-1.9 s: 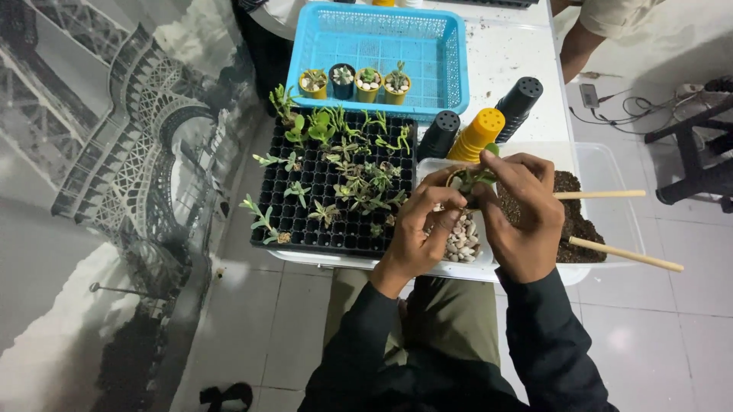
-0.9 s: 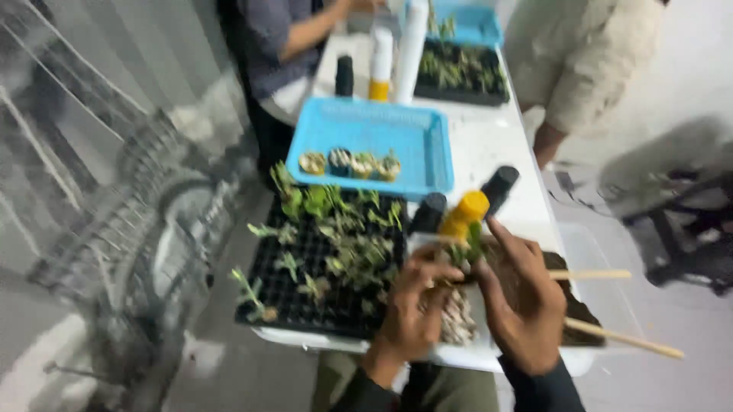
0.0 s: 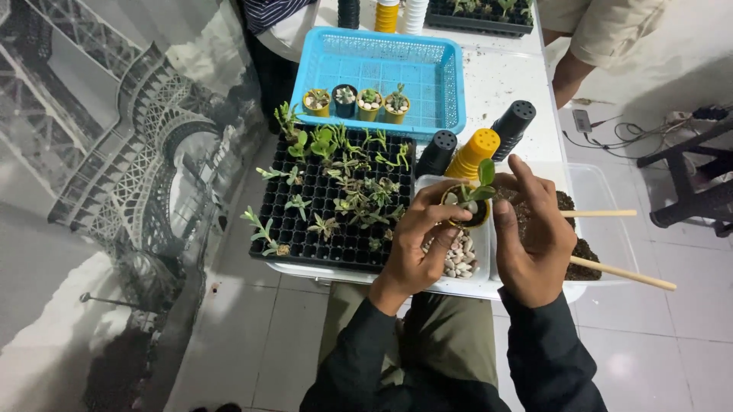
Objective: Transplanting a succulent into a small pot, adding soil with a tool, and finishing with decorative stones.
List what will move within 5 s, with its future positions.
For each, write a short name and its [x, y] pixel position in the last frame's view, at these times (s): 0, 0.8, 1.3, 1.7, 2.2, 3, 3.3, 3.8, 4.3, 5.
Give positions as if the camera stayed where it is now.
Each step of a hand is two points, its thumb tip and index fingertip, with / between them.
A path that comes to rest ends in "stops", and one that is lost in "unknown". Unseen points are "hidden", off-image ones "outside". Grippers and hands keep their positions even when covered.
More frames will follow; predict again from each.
small decorative pebble: hidden hidden hidden hidden [493, 212] [470, 215] [470, 216] [468, 216] hidden hidden
left hand: [453, 222]/[470, 217] [448, 224]/[462, 214] [453, 224]/[455, 211] [453, 224]/[444, 195] [452, 224]/[442, 188] stops
right hand: [499, 200]/[515, 160] [453, 252]/[450, 243] [455, 247]/[455, 246] [454, 235]/[453, 230] [493, 216]/[495, 201] [472, 215]/[478, 203] [484, 218]/[477, 213] [481, 217]/[472, 214] [499, 220]/[481, 215] [441, 260]/[440, 245]

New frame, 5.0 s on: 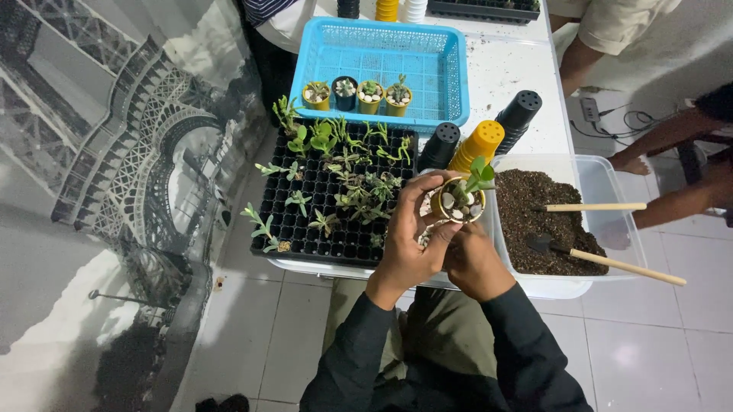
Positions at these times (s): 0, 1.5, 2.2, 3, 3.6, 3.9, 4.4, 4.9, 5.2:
small yellow pot with succulent: [462, 201] [461, 204] [469, 211] [470, 210] [475, 213] [473, 212] [474, 213] [475, 213] [467, 206]
left hand: [460, 223]/[443, 179] [464, 222]/[459, 182] [473, 228]/[470, 185] [473, 227]/[466, 179] [477, 230]/[476, 185] [476, 230]/[473, 183] [475, 230]/[473, 184] [477, 229]/[475, 185] [472, 223]/[461, 178]
right hand: [443, 254]/[443, 239] [515, 197]/[520, 192] [486, 197]/[498, 194] [493, 200]/[492, 195] [497, 197]/[502, 194] [515, 195]/[500, 191] [513, 202]/[490, 200] [518, 202]/[490, 202] [521, 206]/[515, 197]

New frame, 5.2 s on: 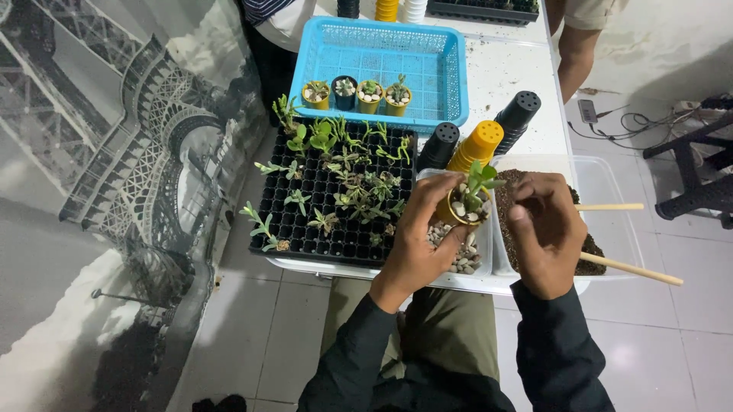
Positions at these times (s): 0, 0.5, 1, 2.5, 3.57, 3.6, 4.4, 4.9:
small yellow pot with succulent: [465, 205] [454, 199] [452, 202] [443, 193] [447, 195] [447, 195] [445, 194] [452, 197]
left hand: [470, 222]/[459, 177] [472, 216]/[433, 170] [468, 216]/[428, 169] [453, 216]/[410, 168] [457, 215]/[416, 168] [457, 215]/[417, 168] [459, 215]/[420, 171] [462, 221]/[421, 175]
right hand: [518, 205]/[512, 196] [444, 227]/[495, 166] [441, 221]/[494, 158] [450, 235]/[444, 228] [446, 252]/[446, 227] [447, 256]/[447, 224] [477, 220]/[476, 211] [492, 212]/[495, 213]

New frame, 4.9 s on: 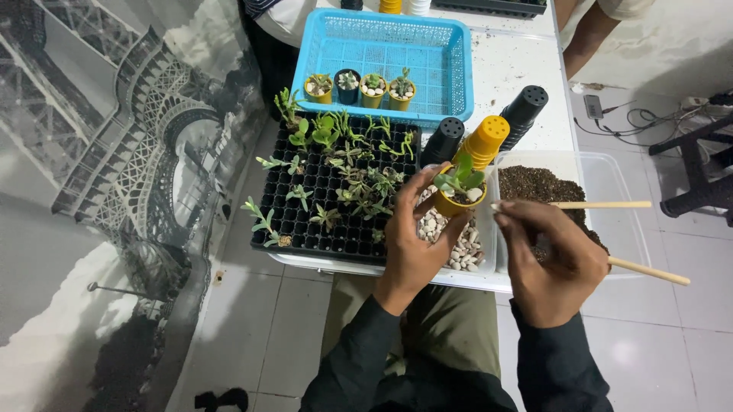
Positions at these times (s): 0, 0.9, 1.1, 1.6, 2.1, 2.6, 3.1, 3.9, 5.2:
small yellow pot with succulent: [458, 193] [461, 194] [461, 194] [461, 192] [461, 192] [459, 189] [426, 157] [434, 80] [428, 91]
small decorative pebble: [495, 207] [470, 202] [468, 202] hidden hidden hidden hidden hidden hidden
left hand: [467, 218]/[426, 170] [464, 220]/[427, 171] [464, 218]/[429, 171] [464, 214]/[438, 170] [463, 212]/[442, 170] [462, 211]/[436, 163] [435, 176]/[396, 120] [440, 94]/[426, 37] [433, 105]/[426, 44]
right hand: [499, 210]/[502, 211] [476, 207]/[470, 200] [475, 207]/[468, 198] [469, 206]/[462, 195] [471, 206]/[460, 193] [473, 210]/[467, 194] [435, 256]/[430, 235] [431, 260]/[421, 239] [432, 258]/[422, 236]

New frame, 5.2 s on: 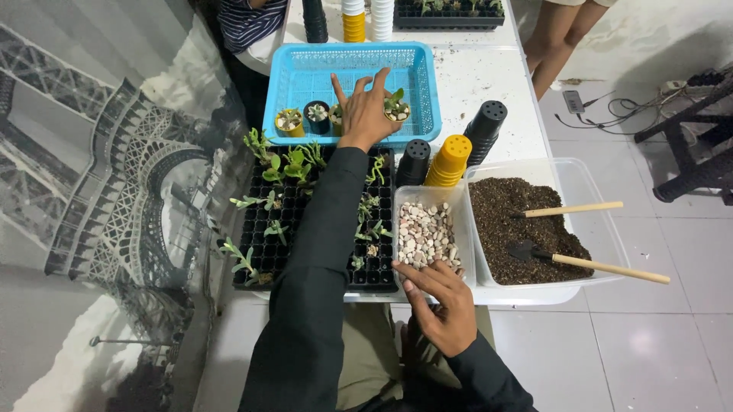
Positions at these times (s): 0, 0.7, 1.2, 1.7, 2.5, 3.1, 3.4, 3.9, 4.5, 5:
stack of yellow pots: [449, 161] [449, 161] [449, 161] [451, 161] [446, 147] [457, 149] [473, 164] [466, 165] [461, 164] [464, 146]
empty yellow pot: hidden hidden hidden hidden hidden hidden hidden [496, 157] [498, 156] [530, 190]
left hand: [403, 125]/[388, 69] [390, 128]/[386, 62] [411, 128]/[426, 89] [457, 181]/[450, 143] [451, 157]/[445, 119] [461, 164]/[461, 120] [470, 181]/[476, 137] [476, 187]/[474, 135] [474, 179]/[471, 138] [473, 162]/[463, 119]
right hand: [407, 284]/[396, 262] [408, 284]/[398, 263] [410, 290]/[400, 280] [417, 285]/[404, 284] [425, 281]/[410, 282] [439, 280]/[430, 279] [476, 198]/[517, 153] [481, 171]/[505, 132] [487, 168]/[504, 127] [512, 204]/[557, 188]

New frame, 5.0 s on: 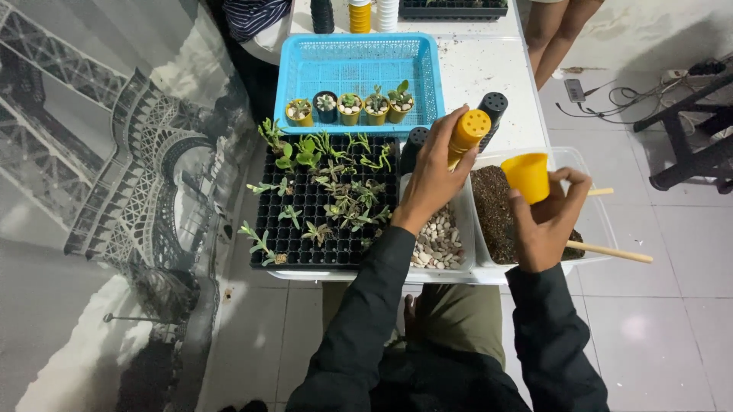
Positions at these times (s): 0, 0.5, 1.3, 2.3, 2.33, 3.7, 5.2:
stack of yellow pots: [466, 136] [471, 136] [461, 135] [460, 142] [459, 142] [455, 150] [455, 150]
empty yellow pot: [527, 177] [516, 196] [497, 209] [485, 212] [485, 212] [432, 229] [445, 232]
small shovel with wooden handle: [583, 246] [583, 246] [583, 246] [583, 246] [583, 246] [583, 246] [602, 223]
left hand: [475, 151]/[466, 111] [478, 151]/[470, 116] [475, 146]/[469, 122] [475, 144]/[468, 130] [474, 145]/[467, 128] [459, 254]/[439, 205] [464, 247]/[451, 209]
right hand: [509, 190]/[552, 176] [495, 212]/[533, 172] [476, 223]/[511, 188] [469, 229]/[501, 193] [469, 229]/[501, 193] [631, 244]/[645, 236] [640, 220]/[653, 230]

